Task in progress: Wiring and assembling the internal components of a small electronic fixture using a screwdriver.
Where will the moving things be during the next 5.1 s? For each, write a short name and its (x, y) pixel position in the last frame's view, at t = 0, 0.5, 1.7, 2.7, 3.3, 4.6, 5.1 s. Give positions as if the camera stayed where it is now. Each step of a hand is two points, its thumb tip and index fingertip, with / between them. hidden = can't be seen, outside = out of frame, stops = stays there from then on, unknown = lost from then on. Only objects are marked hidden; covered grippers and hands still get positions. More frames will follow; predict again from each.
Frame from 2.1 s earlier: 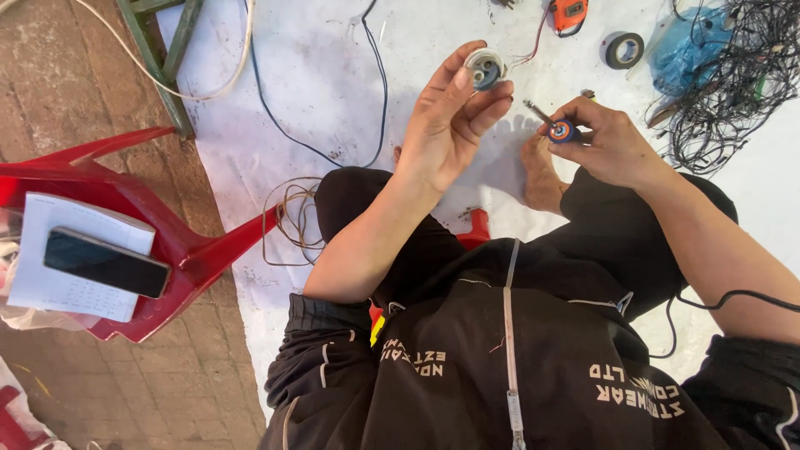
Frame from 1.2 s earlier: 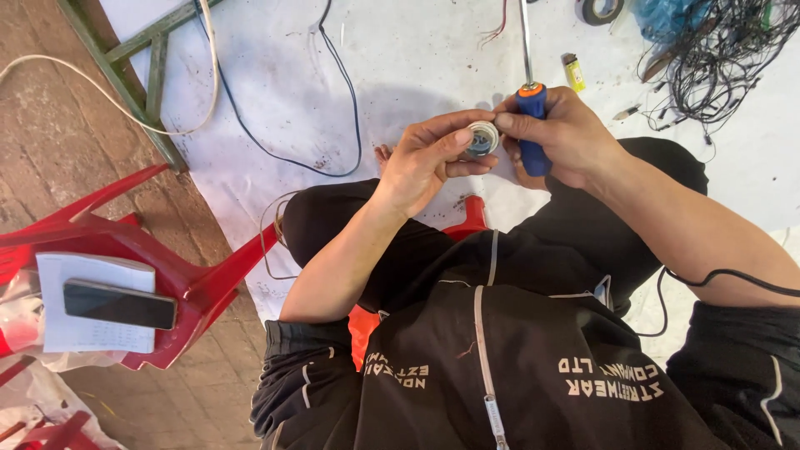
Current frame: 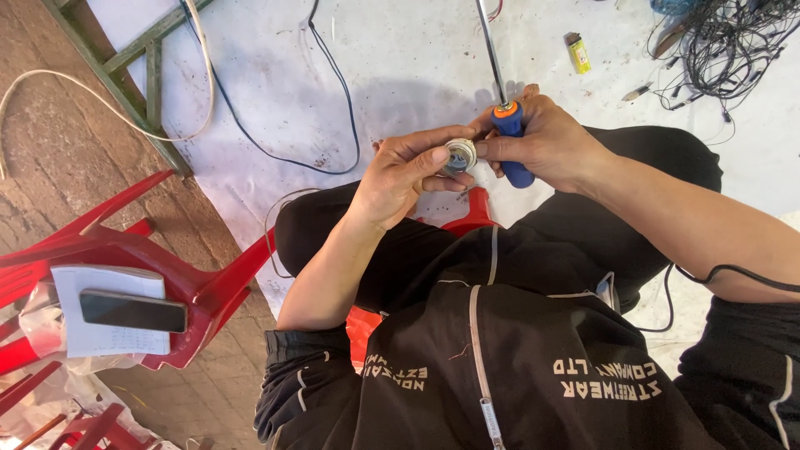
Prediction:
round white and metal lamp socket: (459, 156) (460, 156) (440, 134) (460, 160) (461, 170) (459, 165) (457, 155)
blue and orange handled screwdriver: (505, 110) (515, 93) (520, 86) (505, 91) (480, 108) (453, 120) (449, 135)
small brass terminal contact: hidden (471, 128) (481, 122) (478, 133) (472, 158) (463, 164) (459, 160)
left hand: (444, 150)/(464, 130) (454, 168)/(459, 114) (421, 133)/(431, 121) (456, 180)/(455, 139) (463, 188)/(460, 162) (458, 176)/(460, 142) (455, 174)/(457, 133)
right hand: (472, 151)/(475, 144) (476, 136)/(480, 129) (491, 137)/(488, 126) (490, 151)/(488, 138) (487, 172)/(486, 163) (477, 167)/(485, 164) (472, 161)/(474, 156)

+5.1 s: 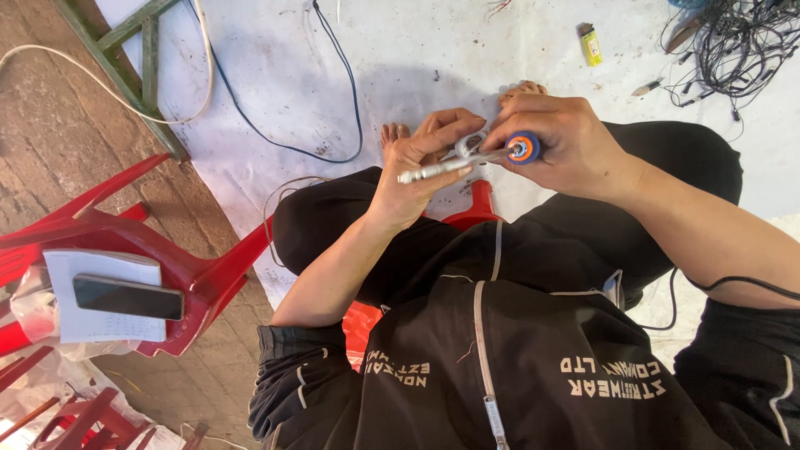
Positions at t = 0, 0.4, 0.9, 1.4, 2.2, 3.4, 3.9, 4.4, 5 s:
round white and metal lamp socket: (471, 146) (469, 141) (465, 131) (353, 94) (227, 93) (198, 36) (211, 39) (224, 35) (277, 65)
blue and orange handled screwdriver: (510, 150) (503, 163) (499, 147) (510, 5) (483, 47) (422, 33) stops
small brass terminal contact: (478, 155) (475, 152) (469, 140) (495, 29) hidden (464, 42) stops
left hand: (469, 166)/(472, 124) (466, 155)/(467, 110) (465, 150)/(469, 108) (325, 100)/(345, 77) (194, 93)/(221, 79) (176, 38)/(205, 31) (189, 41)/(218, 38) (199, 37)/(229, 29) (254, 69)/(273, 46)
right hand: (488, 154)/(491, 149) (481, 150)/(488, 148) (485, 147)/(484, 135) (508, 31)/(517, 6) (492, 66)/(502, 63) unknown

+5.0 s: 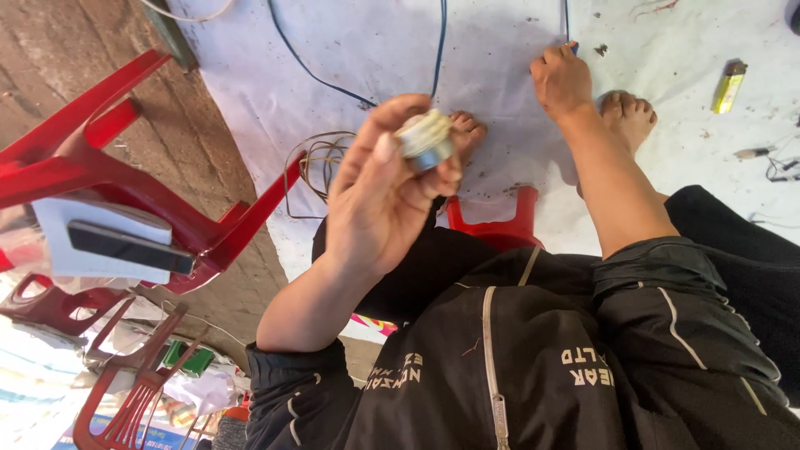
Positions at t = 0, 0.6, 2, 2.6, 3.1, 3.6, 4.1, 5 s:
round white and metal lamp socket: (425, 140) (456, 137) (590, 189) (597, 207) (608, 209) (610, 215) (597, 213) (602, 245)
small metal screw: hidden hidden (605, 217) (613, 197) (648, 211) (626, 216) hidden hidden
left hand: (393, 142)/(423, 100) (417, 138)/(454, 104) (576, 222)/(591, 163) (584, 228)/(595, 198) (591, 234)/(604, 192) (597, 245)/(610, 194) (588, 243)/(599, 189) (598, 273)/(616, 228)
right hand: (544, 70)/(543, 73) (529, 68)/(533, 67) (610, 220)/(613, 225) (608, 207)/(638, 199) (648, 220)/(674, 216) (623, 212)/(638, 217) (605, 222)/(623, 221) (591, 244)/(610, 254)

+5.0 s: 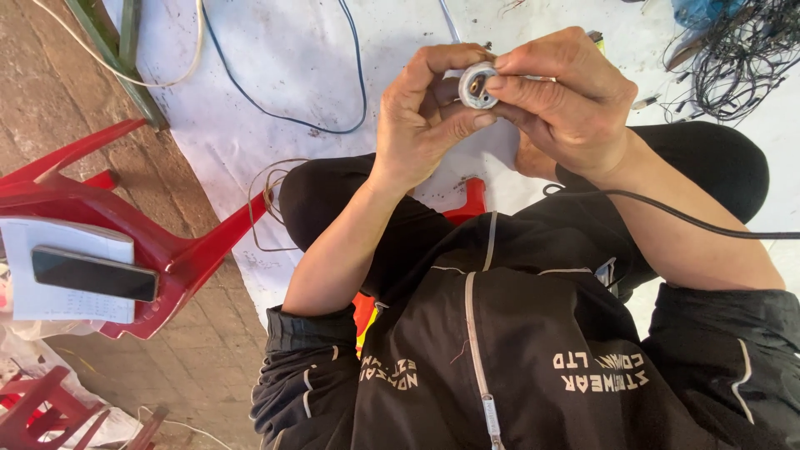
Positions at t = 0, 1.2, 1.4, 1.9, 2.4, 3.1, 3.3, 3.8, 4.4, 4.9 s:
round white and metal lamp socket: (480, 86) (403, 120) (401, 113) (411, 115) (431, 82) (481, 106) (486, 105) (503, 116) (506, 108) (507, 108)
small brass terminal contact: (486, 47) (486, 47) (486, 47) (496, 48) (499, 62) (512, 120) (535, 134) (524, 132) (506, 131) (499, 133)
left hand: (495, 124)/(476, 59) (426, 136)/(406, 103) (422, 129)/(403, 97) (430, 132)/(412, 98) (443, 111)/(423, 52) (485, 130)/(481, 82) (488, 133)/(486, 83) (509, 141)/(509, 94) (509, 134)/(507, 91) (510, 134)/(508, 91)
right hand: (479, 102)/(488, 90) (496, 44)/(493, 40) (501, 57)/(498, 51) (498, 68)/(500, 58) outside (539, 104)/(544, 92) (563, 107)/(579, 102) (532, 117)/(544, 109) (522, 110)/(531, 107) (515, 113)/(523, 111)

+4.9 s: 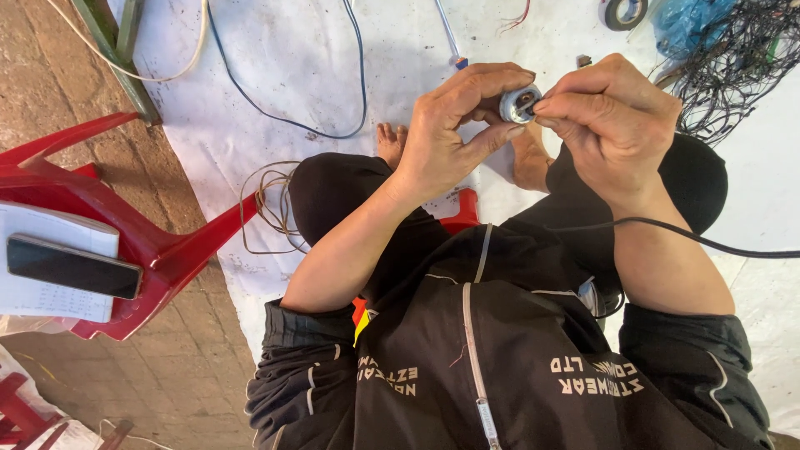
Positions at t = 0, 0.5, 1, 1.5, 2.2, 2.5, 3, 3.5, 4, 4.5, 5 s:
round white and metal lamp socket: (521, 104) (521, 102) (521, 100) (518, 101) (507, 102) (502, 102) (502, 94) (505, 93) (505, 96) stops
small brass terminal contact: (531, 110) (530, 115) (530, 114) (524, 117) (510, 118) (502, 117) (503, 113) hidden hidden hidden hidden
left hand: (521, 131)/(525, 85) (522, 131)/(526, 81) (522, 127)/(526, 85) (518, 124)/(526, 87) (496, 127)/(515, 90) (494, 123)/(508, 90) (498, 117)/(508, 86) (496, 114)/(512, 90) (498, 122)/(514, 90) (514, 127)/(514, 90) (511, 127)/(510, 97)
right hand: (528, 111)/(537, 108) (524, 115)/(539, 116) (520, 119)/(539, 111) (518, 109)/(534, 112) (513, 118)/(517, 113) (511, 118)/(516, 112) (517, 125)/(522, 68) (519, 113)/(523, 82) (511, 110)/(522, 90) (513, 113)/(525, 95) (509, 117)/(526, 99)

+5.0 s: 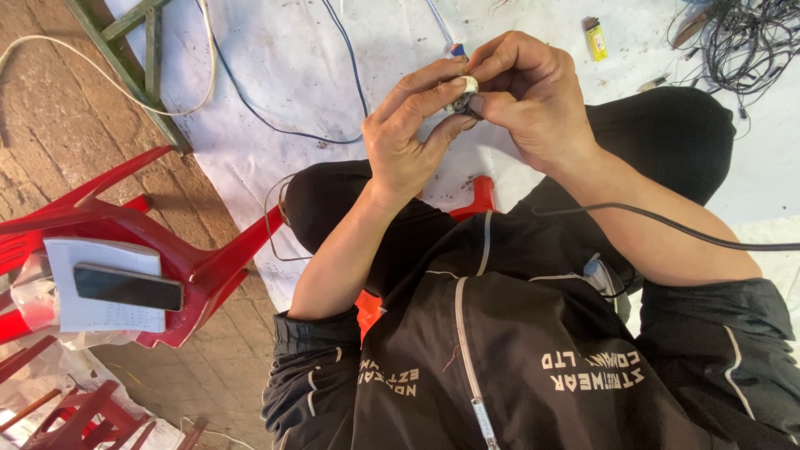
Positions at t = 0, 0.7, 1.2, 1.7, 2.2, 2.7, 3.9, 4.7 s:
round white and metal lamp socket: (461, 94) (457, 100) (454, 99) (446, 101) (445, 104) (446, 99) (443, 93) (442, 91)
left hand: (479, 118)/(464, 91) (475, 120)/(460, 86) (470, 113)/(457, 86) (468, 119)/(449, 85) (468, 125)/(449, 92) (458, 116)/(446, 84) (446, 115)/(447, 74) (437, 112)/(444, 70)
right hand: (476, 108)/(484, 89) (474, 108)/(479, 91) (467, 106)/(466, 85) (455, 117)/(465, 96) (455, 121)/(466, 98) (460, 113)/(465, 88) (456, 107)/(457, 81) (455, 104)/(456, 81)

